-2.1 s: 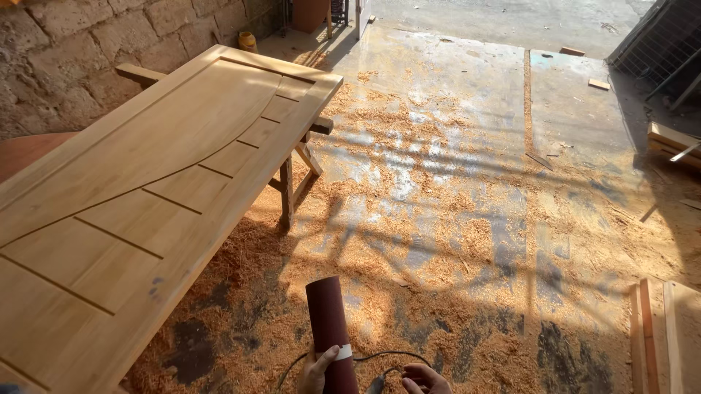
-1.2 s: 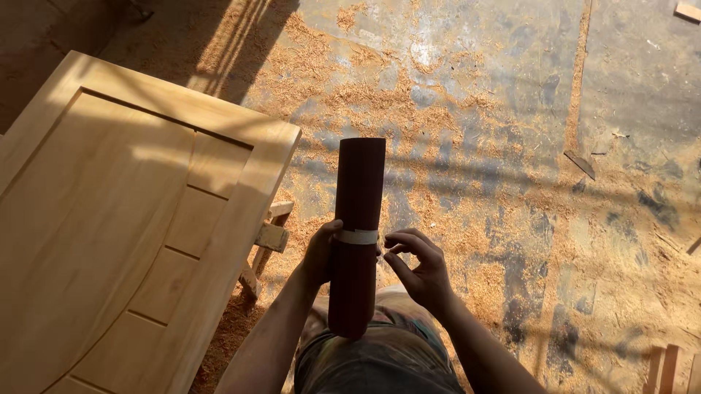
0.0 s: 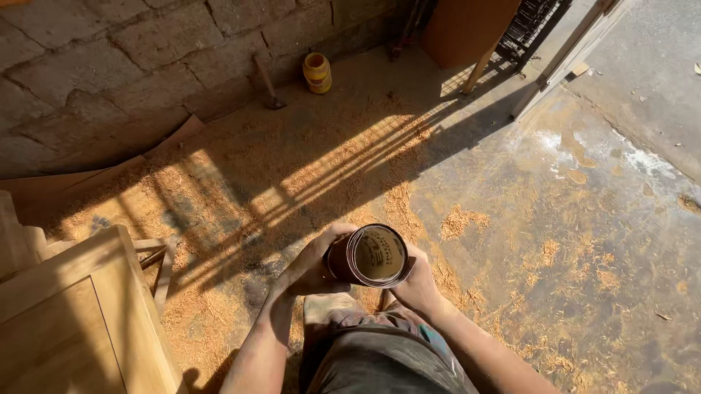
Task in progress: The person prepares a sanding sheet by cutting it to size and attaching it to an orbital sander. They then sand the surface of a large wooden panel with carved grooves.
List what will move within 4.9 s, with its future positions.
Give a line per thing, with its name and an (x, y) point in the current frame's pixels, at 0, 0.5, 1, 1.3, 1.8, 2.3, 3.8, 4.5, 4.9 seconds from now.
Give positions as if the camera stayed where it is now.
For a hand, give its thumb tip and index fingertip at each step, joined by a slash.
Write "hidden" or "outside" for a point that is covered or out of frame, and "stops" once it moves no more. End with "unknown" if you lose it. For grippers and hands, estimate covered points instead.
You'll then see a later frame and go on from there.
maroon sandpaper roll: (364, 256) (318, 97) (295, 70) (296, 75) (301, 77) (293, 70) (226, 57) (259, 248) outside
green-handled scissors: hidden hidden hidden hidden hidden hidden (238, 30) (237, 189) outside
left hand: (350, 289)/(356, 231) (325, 116)/(312, 98) (302, 79)/(281, 70) (305, 73)/(288, 76) (307, 76)/(295, 76) (298, 66)/(284, 68) (242, 65)/(209, 51) (270, 252)/(234, 289) outside
right hand: (371, 270)/(371, 253) (330, 108)/(328, 103) (323, 67)/(322, 68) (328, 67)/(328, 70) (322, 75)/(323, 77) (319, 77)/(318, 79) (248, 35)/(244, 26) (260, 210)/(213, 228) outside

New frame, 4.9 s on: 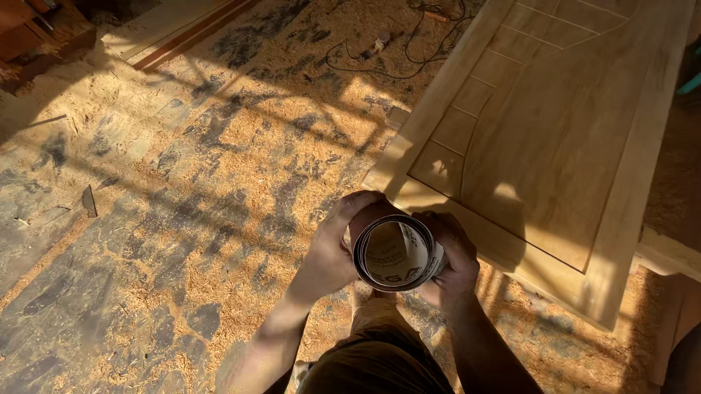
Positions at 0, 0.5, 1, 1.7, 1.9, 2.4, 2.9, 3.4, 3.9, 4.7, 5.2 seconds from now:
maroon sandpaper roll: (389, 245) (323, 70) (302, 15) outside outside outside outside outside outside stops
green-handled scissors: (440, 260) (348, 62) (342, 20) outside outside outside outside outside outside outside outside
left hand: (393, 263)/(379, 200) (331, 93)/(324, 56) outside/(306, 11) outside outside outside outside outside outside outside outside
right hand: (410, 248)/(416, 222) (319, 70)/(338, 38) (330, 25)/(335, 8) outside outside outside outside outside outside outside outside

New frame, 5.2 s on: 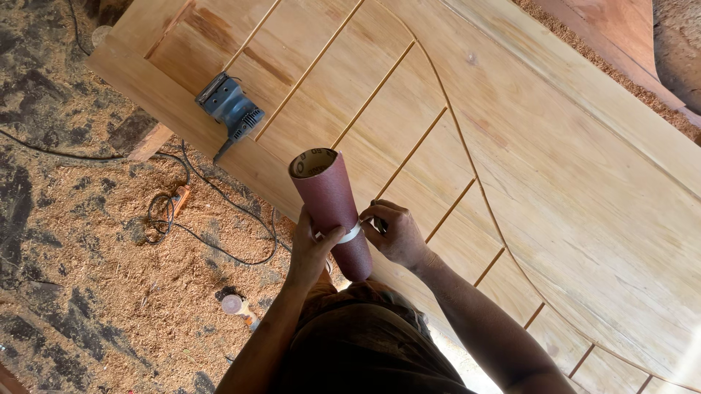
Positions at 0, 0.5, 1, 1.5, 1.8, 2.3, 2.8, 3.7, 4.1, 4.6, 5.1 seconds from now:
green-handled scissors: (380, 224) (382, 214) (387, 212) (440, 214) (452, 220) (492, 213) (504, 225) (502, 231) (393, 219) (395, 238) (399, 207)
left hand: (342, 229)/(328, 202) (337, 224)/(335, 202) (326, 216)/(339, 199) (323, 192)/(336, 192) (334, 193)/(349, 190) (323, 189)/(346, 190) (320, 196)/(349, 195) (337, 191)/(339, 178) (340, 199)/(330, 172) (353, 206)/(339, 177) (330, 200)/(329, 181)
right hand: (364, 224)/(362, 219) (376, 212)/(375, 212) (368, 216)/(369, 215) (414, 191)/(417, 193) (434, 194)/(434, 197) (474, 186)/(473, 186) (497, 190)/(497, 190) (489, 189)/(484, 191) (374, 215)/(371, 207) (377, 214)/(373, 215) (379, 207)/(376, 189)

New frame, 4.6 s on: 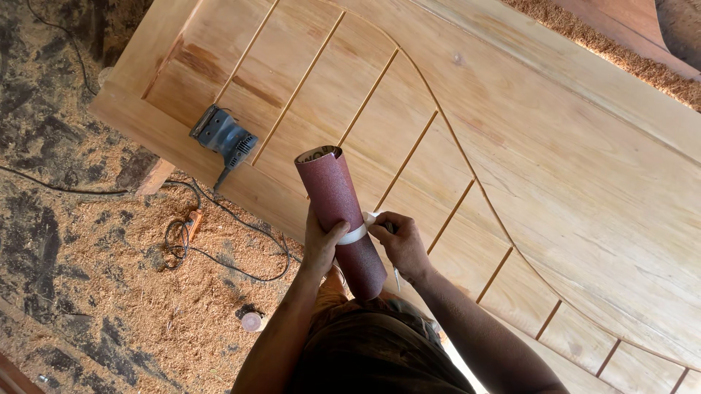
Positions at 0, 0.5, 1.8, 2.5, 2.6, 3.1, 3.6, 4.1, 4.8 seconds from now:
maroon sandpaper roll: (342, 223) (331, 226) (331, 223) (366, 167) (379, 142) (343, 182) (345, 185) (347, 183) hidden
green-handled scissors: (392, 252) (390, 223) (421, 226) (444, 253) (456, 242) (442, 228) (432, 217) (423, 208) hidden
left hand: (347, 224)/(332, 195) (325, 219)/(324, 200) (310, 203)/(339, 201) (338, 145)/(371, 152) (343, 120)/(378, 124) (337, 172)/(336, 169) (313, 232)/(305, 225) (317, 252)/(319, 246) (165, 276)/(177, 277)
right hand: (372, 230)/(368, 231) (370, 225)/(366, 206) (398, 190)/(402, 197) (394, 223)/(394, 201) (407, 203)/(407, 181) (364, 224)/(370, 202) (379, 226)/(387, 195) (402, 211)/(406, 191) (176, 209)/(173, 199)

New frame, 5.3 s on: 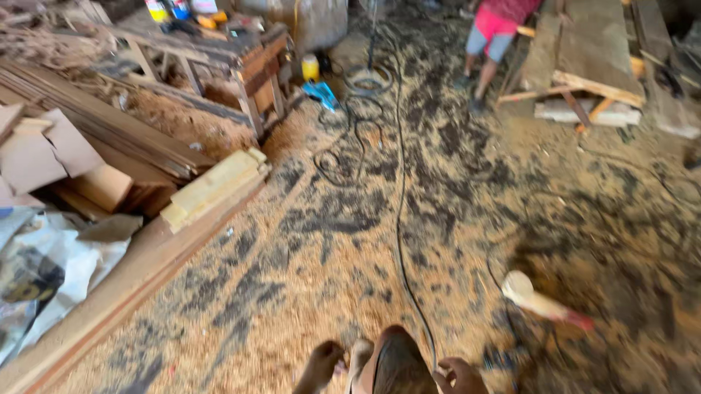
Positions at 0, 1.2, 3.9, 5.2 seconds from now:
yellow pencil: hidden hidden outside (310, 144)
left hand: (345, 346)/(345, 354) (325, 65)/(328, 74) outside (335, 115)/(331, 119)
right hand: (435, 370)/(441, 361) (368, 97)/(372, 101) unknown

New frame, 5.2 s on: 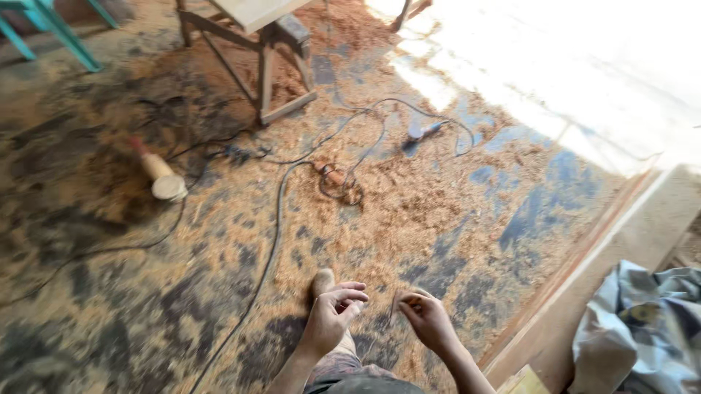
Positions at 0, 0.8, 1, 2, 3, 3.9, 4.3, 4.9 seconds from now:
yellow pencil: (394, 305) (494, 104) (469, 33) hidden hidden hidden hidden hidden
left hand: (361, 305)/(367, 303) (435, 59)/(436, 64) (421, 10)/(419, 16) outside outside outside outside outside
right hand: (402, 308)/(404, 312) (488, 102)/(485, 106) (470, 24)/(470, 29) outside outside outside outside outside

